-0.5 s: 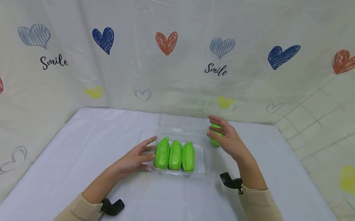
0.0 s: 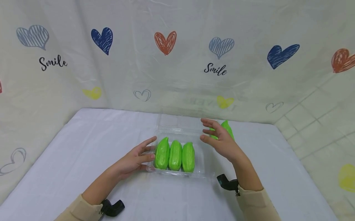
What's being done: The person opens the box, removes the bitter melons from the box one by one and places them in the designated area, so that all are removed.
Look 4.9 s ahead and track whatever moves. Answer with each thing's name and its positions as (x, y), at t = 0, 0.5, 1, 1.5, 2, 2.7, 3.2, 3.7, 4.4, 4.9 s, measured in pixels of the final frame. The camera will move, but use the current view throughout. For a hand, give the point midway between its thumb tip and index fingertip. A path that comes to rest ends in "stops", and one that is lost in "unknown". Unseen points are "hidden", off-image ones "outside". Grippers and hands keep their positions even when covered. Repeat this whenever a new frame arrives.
green bitter melon: (189, 157) (189, 157) (189, 157) (189, 157) (189, 157) (188, 157) (188, 156) (191, 152) (199, 145) (207, 139)
right hand: (206, 129) (204, 132) (194, 145) (190, 149) (188, 153) (185, 156) (186, 156) (190, 151) (199, 144) (208, 138)

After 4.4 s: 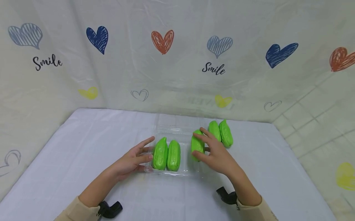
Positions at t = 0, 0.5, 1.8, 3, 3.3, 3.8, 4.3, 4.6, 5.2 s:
green bitter melon: (197, 145) (206, 139) (220, 126) (236, 124) (237, 124) (239, 125) (239, 127) (239, 129) (239, 130)
right hand: (197, 144) (206, 138) (222, 122) (238, 119) (239, 119) (241, 121) (242, 123) (242, 124) (243, 127)

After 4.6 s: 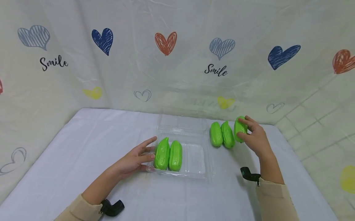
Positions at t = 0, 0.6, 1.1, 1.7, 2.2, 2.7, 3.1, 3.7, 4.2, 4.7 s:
green bitter melon: (241, 130) (241, 131) (241, 134) (239, 137) stops
right hand: (244, 126) (245, 129) (243, 132) (242, 134) (242, 134) (244, 131) (240, 125) (215, 129) unknown

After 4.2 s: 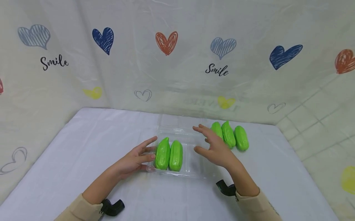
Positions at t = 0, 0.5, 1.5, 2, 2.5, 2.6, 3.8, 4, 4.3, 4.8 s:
green bitter melon: (176, 156) (176, 156) (176, 156) (177, 156) (180, 155) (181, 155) (183, 155) (184, 154) (186, 152) (191, 147)

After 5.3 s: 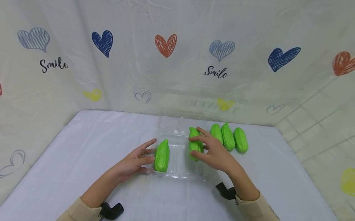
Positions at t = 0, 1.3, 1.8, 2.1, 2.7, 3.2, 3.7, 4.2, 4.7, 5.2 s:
green bitter melon: (196, 144) (206, 137) (210, 136) (210, 135) (213, 135) (216, 141) (222, 152) (227, 160) (229, 162) (224, 164)
right hand: (194, 148) (206, 141) (210, 138) (211, 138) (214, 137) (216, 143) (222, 152) (227, 157) (231, 160) (229, 156)

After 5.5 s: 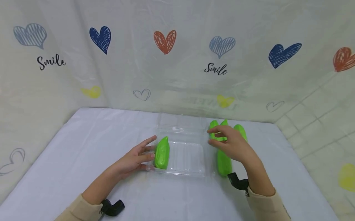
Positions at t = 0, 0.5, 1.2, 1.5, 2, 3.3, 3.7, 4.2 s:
green bitter melon: (162, 153) (162, 153) (162, 154) (163, 153) (165, 153) (191, 143) (198, 145) (208, 145)
right hand: (213, 139) (172, 149) (162, 152) (162, 154) (164, 154) (191, 144) (198, 147) (209, 146)

